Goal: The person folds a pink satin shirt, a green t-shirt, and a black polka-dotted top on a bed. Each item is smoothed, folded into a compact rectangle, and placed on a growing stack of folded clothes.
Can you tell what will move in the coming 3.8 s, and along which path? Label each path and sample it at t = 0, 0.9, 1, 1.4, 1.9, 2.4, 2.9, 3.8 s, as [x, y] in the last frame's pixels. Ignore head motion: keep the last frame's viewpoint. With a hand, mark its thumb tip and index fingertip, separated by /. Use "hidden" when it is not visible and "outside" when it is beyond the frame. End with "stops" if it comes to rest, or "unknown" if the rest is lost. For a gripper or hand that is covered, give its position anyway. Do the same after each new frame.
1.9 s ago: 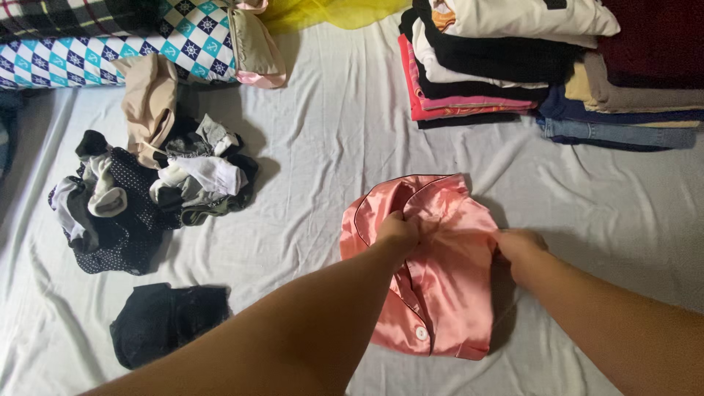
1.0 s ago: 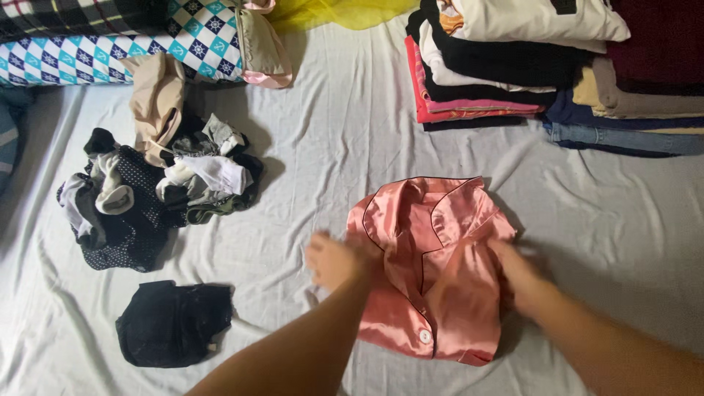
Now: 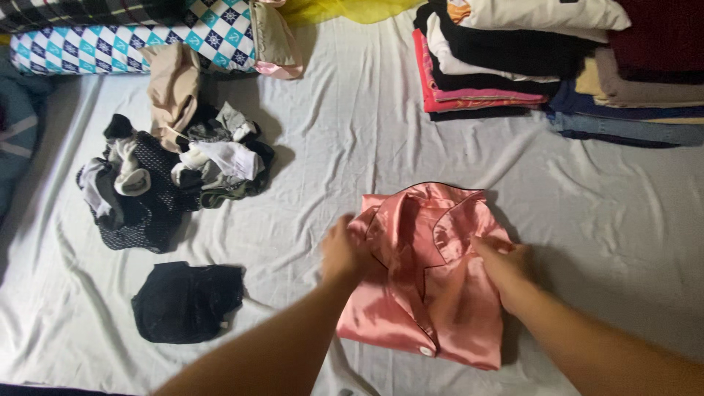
left hand: [369, 234]/[353, 215] [373, 214]/[365, 216] [388, 216]/[373, 217] [412, 204]/[398, 206] [394, 194]/[391, 203] [400, 206]/[378, 204] [394, 224]/[392, 225] [401, 199]/[389, 204]
right hand: [477, 248]/[484, 256] [476, 248]/[474, 250] [476, 243]/[484, 235] [453, 220]/[465, 224] [479, 237]/[479, 225] [483, 240]/[487, 234] [471, 254]/[465, 237] [468, 251]/[461, 239]

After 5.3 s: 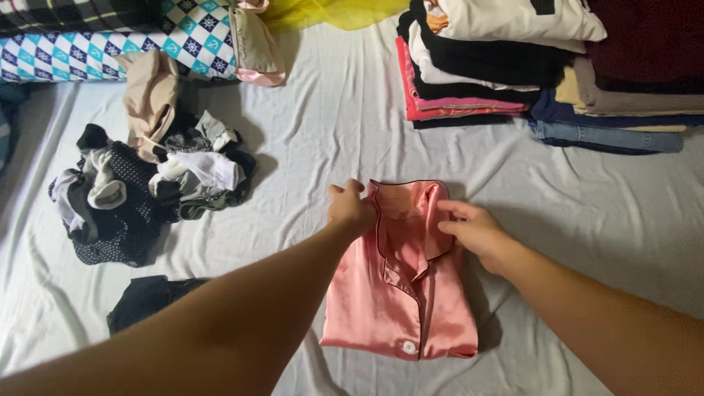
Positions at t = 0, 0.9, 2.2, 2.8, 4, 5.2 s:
left hand: [371, 196]/[359, 186] [385, 187]/[387, 192] [379, 208]/[374, 187] [398, 190]/[390, 199] [401, 280]/[400, 284] [335, 275]/[330, 274]
right hand: [441, 225]/[439, 205] [419, 205]/[417, 200] [426, 204]/[438, 202] [425, 225]/[429, 220] [441, 261]/[440, 256] [475, 286]/[465, 287]

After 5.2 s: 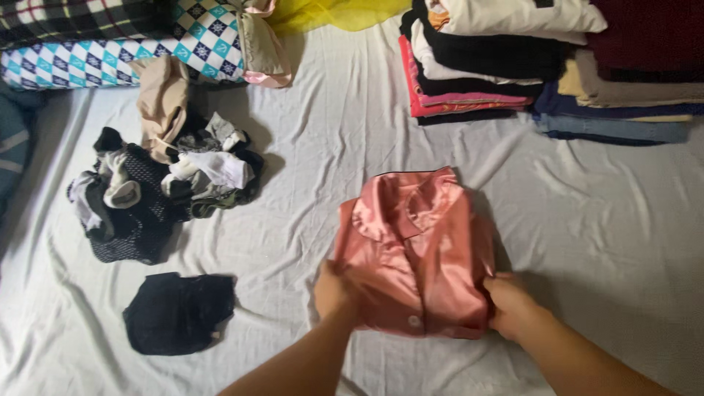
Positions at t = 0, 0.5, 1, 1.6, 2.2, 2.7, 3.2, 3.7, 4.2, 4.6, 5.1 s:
pink satin shirt: [411, 256] [409, 260] [422, 276] [420, 286] [429, 297] [423, 279] stops
left hand: [343, 269]/[338, 268] [339, 285]/[340, 296] [349, 296]/[348, 304] [344, 348]/[337, 329] [369, 232]/[361, 241] [349, 223]/[356, 233] [362, 259]/[341, 252] [383, 247]/[385, 254] [386, 245]/[363, 243] [411, 257]/[398, 238] [455, 306]/[440, 280]
right hand: [483, 279]/[473, 280] [465, 298]/[461, 305] [504, 323]/[501, 336] [492, 374]/[495, 364] [464, 253]/[474, 257] [487, 239]/[479, 243] [480, 272]/[492, 259] [432, 275]/[421, 251] [473, 269]/[482, 255] [444, 249]/[439, 239] [450, 248]/[447, 227]

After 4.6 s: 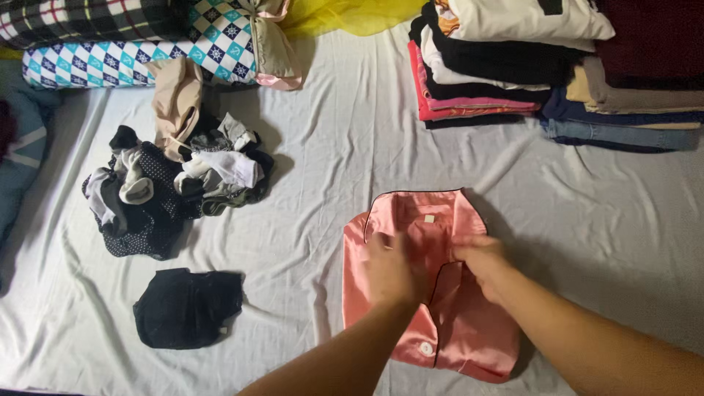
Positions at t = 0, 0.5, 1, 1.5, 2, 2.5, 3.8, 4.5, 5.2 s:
left hand: [420, 257]/[407, 238] [463, 308]/[449, 281] [397, 276]/[385, 265] [398, 209]/[383, 217] [391, 203]/[384, 200] [446, 194]/[451, 189] [394, 191]/[390, 199] [374, 192]/[365, 193] [370, 251]/[367, 234]
right hand: [452, 251]/[448, 241] [459, 250]/[456, 229] [465, 271]/[462, 257] [451, 224]/[470, 231] [475, 224]/[475, 220] [474, 208]/[466, 220] [494, 212]/[495, 205] [491, 212]/[510, 219] [386, 238]/[382, 245]

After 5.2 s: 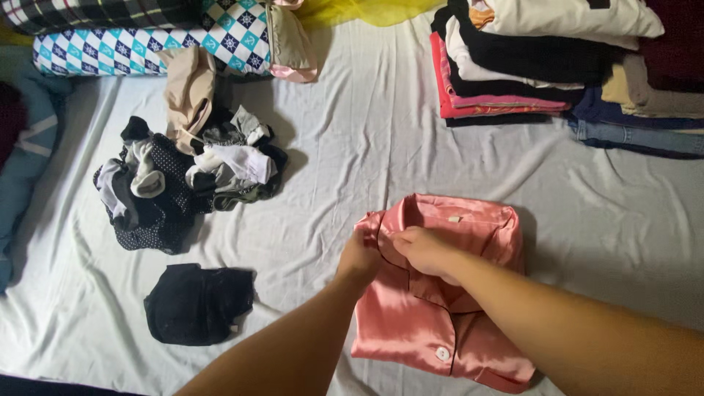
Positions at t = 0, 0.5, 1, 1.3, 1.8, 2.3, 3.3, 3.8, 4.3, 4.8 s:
pink satin shirt: [443, 293] [447, 293] [443, 291] [435, 287] [445, 293] [441, 293] [444, 298] [436, 296] [447, 306] [442, 255]
left hand: [377, 251]/[374, 234] [391, 220]/[400, 212] [363, 224]/[374, 233] [371, 247]/[366, 247] [374, 278]/[373, 284] [375, 301]/[382, 311] [390, 308]/[382, 309] [387, 332]/[380, 327] [399, 297]/[390, 301] [391, 220]/[399, 220]
right hand: [395, 239]/[390, 246] [428, 250]/[411, 242] [412, 242]/[404, 226] [463, 271]/[457, 257] [497, 305]/[510, 311] [504, 325]/[495, 323] [490, 286]/[488, 291] [487, 334]/[490, 344] [492, 294]/[504, 301] [496, 237]/[484, 236]

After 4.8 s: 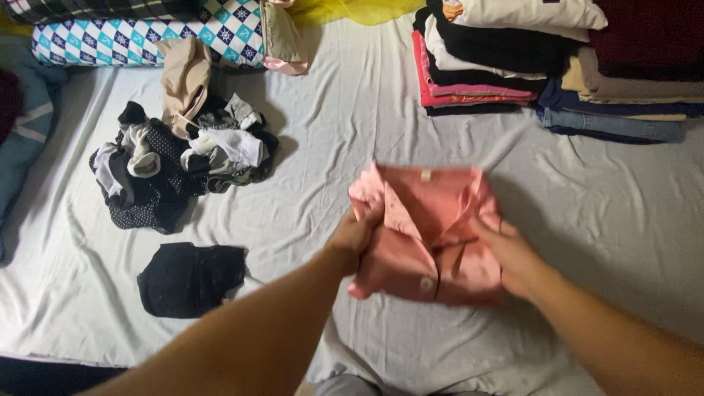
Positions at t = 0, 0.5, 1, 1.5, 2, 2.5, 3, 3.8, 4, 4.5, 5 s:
pink satin shirt: [426, 236] [432, 247] [452, 151] outside outside outside outside outside stops
left hand: [378, 203]/[387, 205] [384, 240]/[370, 254] [393, 128]/[405, 128] outside outside outside outside [528, 0]/outside [525, 14]/outside outside [509, 8]/outside
right hand: [477, 220]/[466, 221] [461, 243]/[463, 253] [499, 137]/[485, 143] outside outside outside outside outside outside outside outside

